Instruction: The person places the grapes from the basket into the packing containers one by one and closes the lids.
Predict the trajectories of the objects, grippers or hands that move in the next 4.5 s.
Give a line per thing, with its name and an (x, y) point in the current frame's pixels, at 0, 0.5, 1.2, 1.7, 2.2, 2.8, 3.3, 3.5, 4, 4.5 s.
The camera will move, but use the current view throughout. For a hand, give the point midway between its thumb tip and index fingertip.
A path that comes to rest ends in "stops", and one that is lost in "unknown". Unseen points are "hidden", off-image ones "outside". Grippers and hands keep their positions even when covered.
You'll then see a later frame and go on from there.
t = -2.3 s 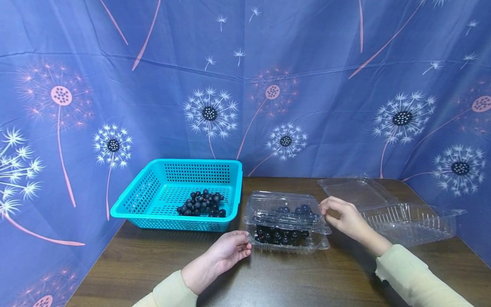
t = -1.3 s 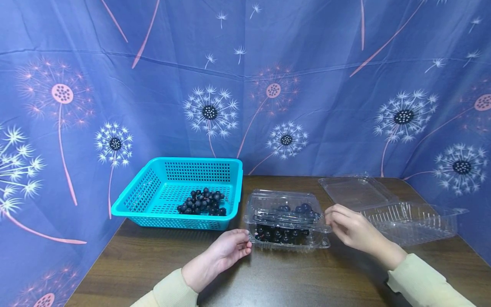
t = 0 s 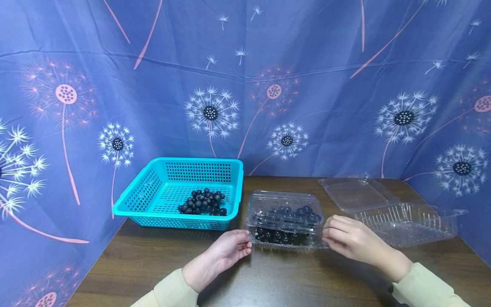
left hand: (254, 238) (251, 228) (257, 233) (257, 234) stops
right hand: (329, 241) (329, 242) (330, 244) (330, 233) (335, 228) (333, 242) (332, 243) (332, 244) stops

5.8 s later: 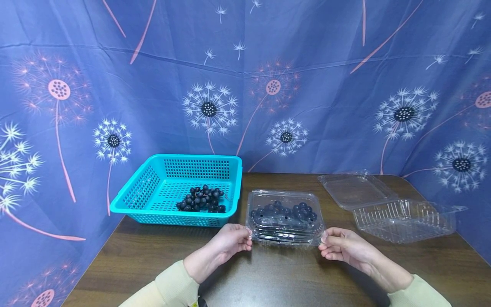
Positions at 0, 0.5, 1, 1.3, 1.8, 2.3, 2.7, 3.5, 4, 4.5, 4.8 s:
clear plastic clamshell container filled with grapes: (285, 218) (284, 218) (284, 218) (284, 218) (283, 219) (283, 218) (283, 218) (283, 218) (282, 215) (282, 208) (281, 203)
left hand: (256, 237) (256, 237) (254, 235) (250, 237) (246, 234) (225, 218) (207, 216) stops
right hand: (329, 243) (329, 243) (328, 241) (331, 232) (321, 225) (296, 233) (287, 236) (287, 234) (286, 229) (286, 222) (285, 216)

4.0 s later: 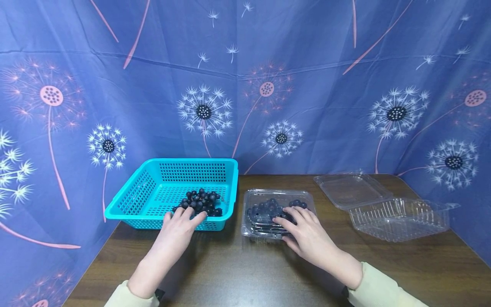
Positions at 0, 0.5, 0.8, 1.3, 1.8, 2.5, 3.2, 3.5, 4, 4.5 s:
clear plastic clamshell container filled with grapes: (278, 216) (278, 209) (278, 204) (276, 199) (275, 193) (273, 185) stops
right hand: (283, 230) (283, 223) (282, 218) (281, 212) (280, 205) (278, 195) (277, 190) (277, 190) (280, 189) (298, 180)

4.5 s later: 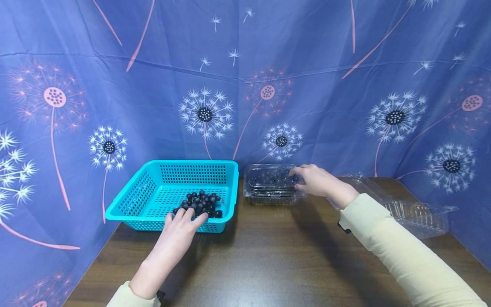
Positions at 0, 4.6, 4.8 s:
empty clear plastic clamshell container: (387, 206) hidden (376, 212)

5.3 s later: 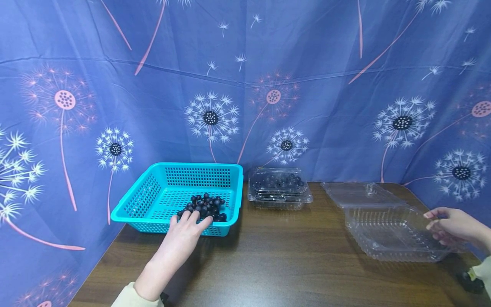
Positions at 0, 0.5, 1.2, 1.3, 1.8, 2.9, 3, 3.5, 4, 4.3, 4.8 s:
empty clear plastic clamshell container: (382, 216) (382, 213) (376, 207) (371, 206) (362, 203) (338, 197) (334, 196) (321, 197) (309, 199) (301, 203) (291, 205)

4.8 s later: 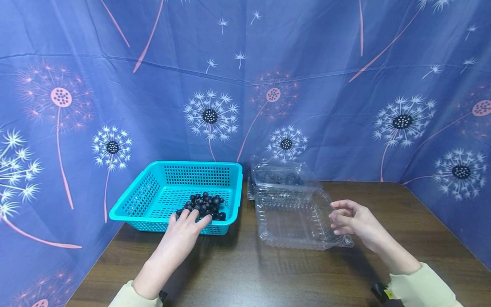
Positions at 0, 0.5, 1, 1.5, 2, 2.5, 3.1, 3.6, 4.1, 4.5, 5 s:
empty clear plastic clamshell container: (291, 204) (286, 207) (282, 207) (281, 210) (280, 212) (280, 215) (279, 216) (279, 222) (277, 220) stops
left hand: (205, 225) (205, 224) (199, 225) (201, 218) (208, 204) (218, 214) (223, 211) (227, 213) (228, 215) (228, 214) (225, 211)
right hand: (338, 213) (332, 218) (328, 224) (326, 231) (324, 235) (323, 238) (323, 238) (322, 236) (320, 234) stops

